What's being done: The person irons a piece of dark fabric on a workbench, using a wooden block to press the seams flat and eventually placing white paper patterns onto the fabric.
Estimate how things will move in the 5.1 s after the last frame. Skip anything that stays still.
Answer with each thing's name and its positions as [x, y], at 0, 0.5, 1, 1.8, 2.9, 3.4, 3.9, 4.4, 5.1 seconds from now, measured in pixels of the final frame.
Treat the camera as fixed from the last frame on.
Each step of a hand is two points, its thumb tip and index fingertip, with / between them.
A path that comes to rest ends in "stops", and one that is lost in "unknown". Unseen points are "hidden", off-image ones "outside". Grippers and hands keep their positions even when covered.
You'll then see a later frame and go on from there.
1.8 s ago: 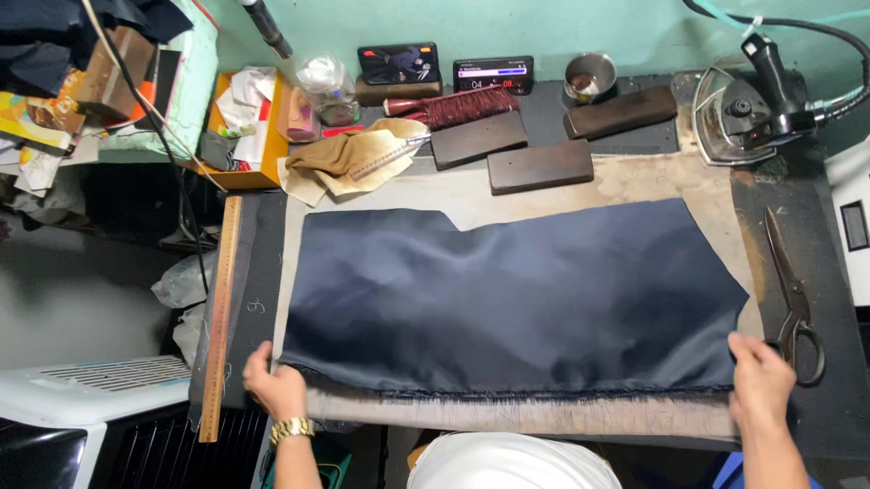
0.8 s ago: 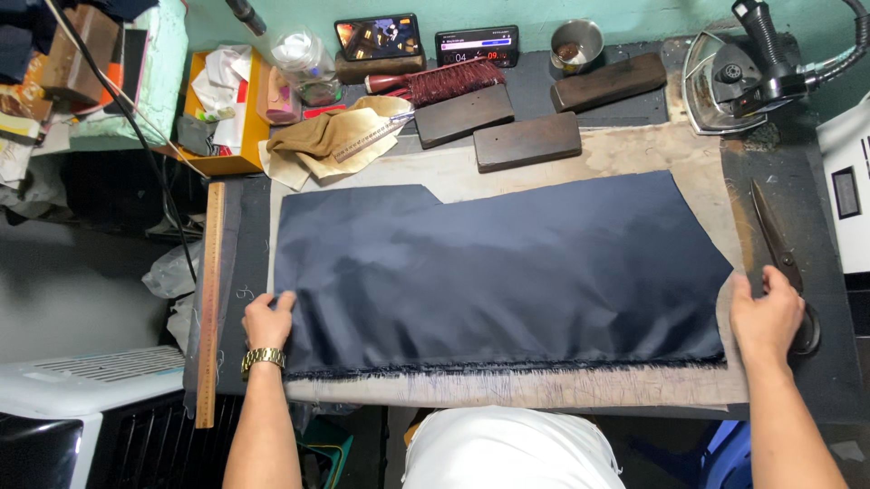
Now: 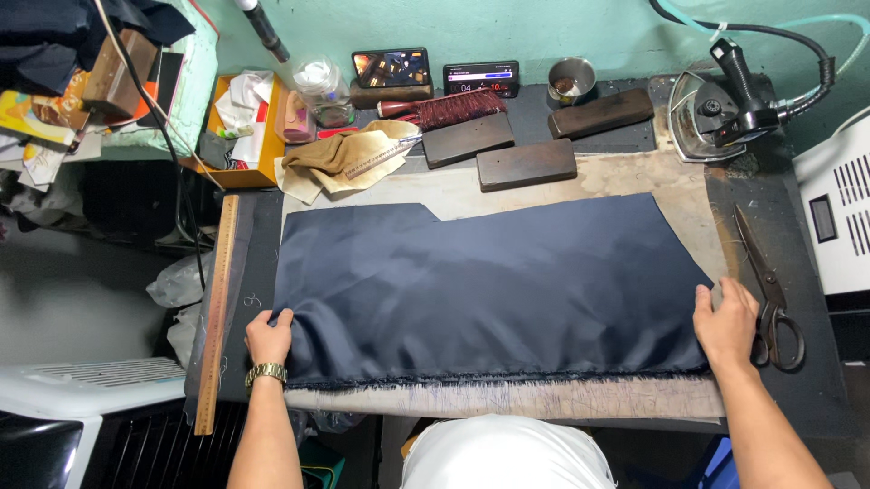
dark satin lining fabric with frayed edge: [495, 293] [489, 292] [491, 305] [466, 310] [509, 307] stops
left hand: [290, 310]/[285, 316] [290, 316]/[279, 317] [294, 316]/[280, 336] [293, 315]/[268, 318] [296, 320]/[283, 338] [290, 319]/[286, 324] [353, 308]/[336, 286] [352, 315]/[334, 290] [353, 324]/[334, 300]
right hand: [695, 287]/[713, 277] [684, 284]/[706, 269] [706, 307]/[727, 291] [733, 302]/[751, 296] [701, 318]/[726, 308] [711, 315]/[737, 303] [645, 307]/[663, 290] [641, 315]/[658, 300] [625, 332]/[643, 314]

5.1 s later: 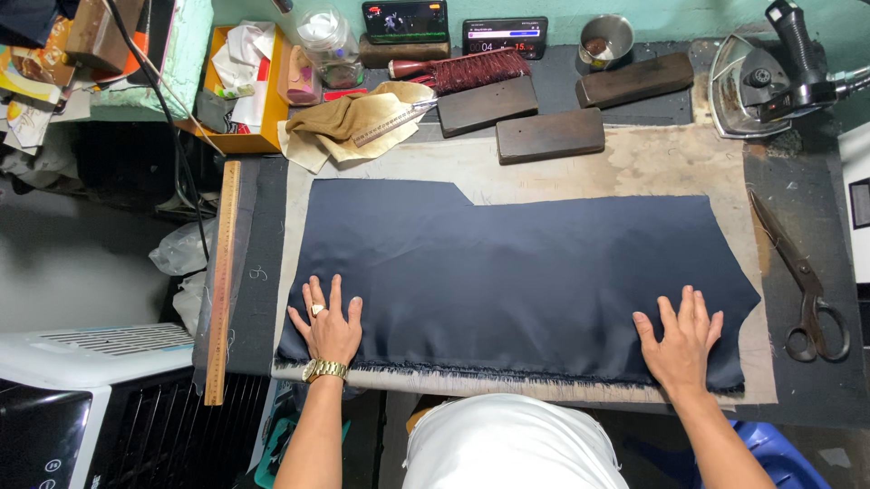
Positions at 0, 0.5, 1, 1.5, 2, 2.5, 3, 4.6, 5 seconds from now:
left hand: [358, 301]/[338, 276] [343, 299]/[337, 288] [339, 292]/[338, 281] [474, 279]/[475, 260] [527, 318]/[529, 307] [649, 471]/[654, 466] outside outside outside
right hand: [638, 319]/[659, 301] [647, 319]/[665, 307] [679, 304]/[689, 295] [770, 110]/[807, 82] [741, 192]/[786, 175] outside outside unknown

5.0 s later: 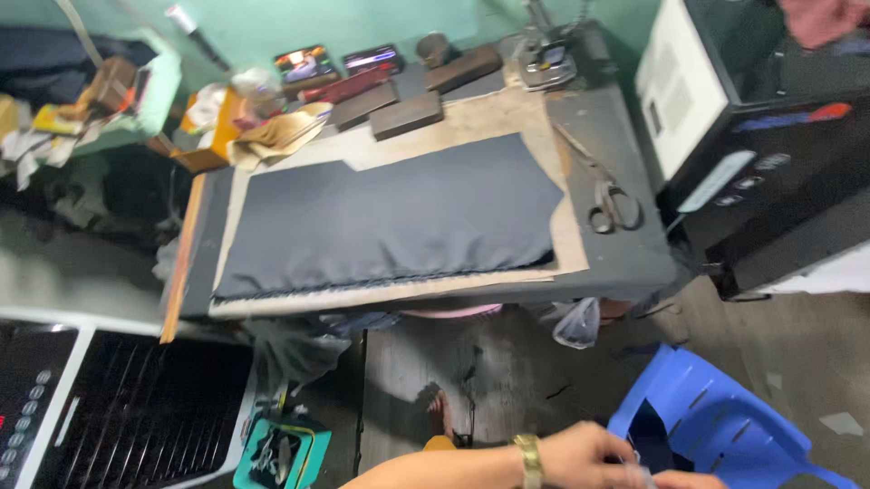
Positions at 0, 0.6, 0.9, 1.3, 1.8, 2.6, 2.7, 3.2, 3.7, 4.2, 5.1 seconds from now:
navy fabric panel with white interfacing: [655, 455] [585, 483] outside outside outside outside outside [517, 396] [443, 377] [395, 239] [413, 251]
left hand: [639, 475]/[633, 475] [497, 471]/[500, 443] outside outside [453, 421]/[455, 422] outside outside [355, 413]/[365, 392] [214, 390]/[237, 376] [211, 221]/[212, 219] [258, 225]/[247, 232]
right hand: outside/[638, 481] outside outside [839, 484]/[852, 465] outside outside outside [651, 381]/[632, 367] [591, 294]/[601, 291] [510, 147]/[516, 152] [535, 199]/[554, 188]

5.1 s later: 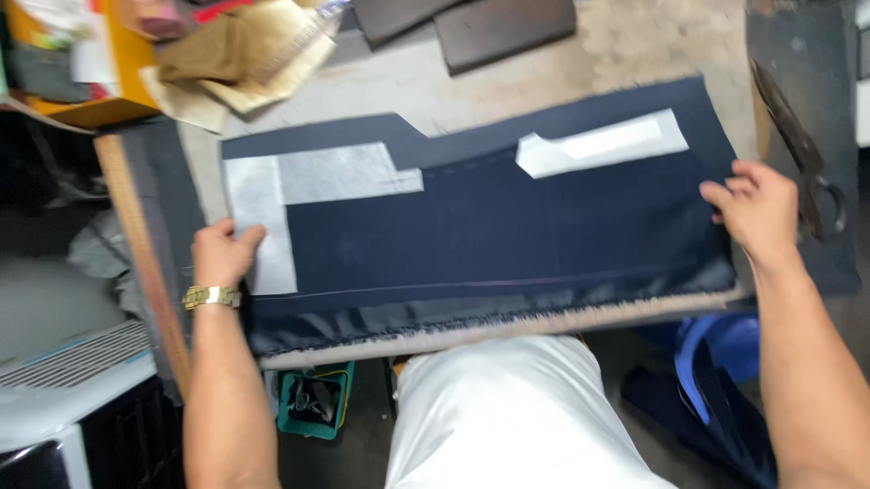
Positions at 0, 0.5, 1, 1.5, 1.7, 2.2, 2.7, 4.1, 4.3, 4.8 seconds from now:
navy fabric panel with white interfacing: [483, 224] [459, 224] [466, 215] [481, 220] [483, 215] [481, 215] [464, 218] [472, 214] [485, 210] [480, 212]
left hand: [264, 231]/[250, 245] [260, 232]/[229, 251] [247, 225]/[237, 234] [246, 222]/[232, 235] [247, 217]/[234, 230] [254, 217]/[238, 227] [248, 212]/[237, 220] [251, 212]/[239, 221] [252, 212]/[241, 221] [242, 206]/[230, 214]
right hand: [701, 189]/[724, 169] [698, 191]/[728, 171] [685, 198]/[711, 181] [700, 193]/[724, 176] [702, 191]/[703, 196] [695, 197]/[720, 183] [700, 198]/[723, 181] [693, 193]/[713, 181] [693, 188]/[719, 177] [705, 185]/[730, 172]

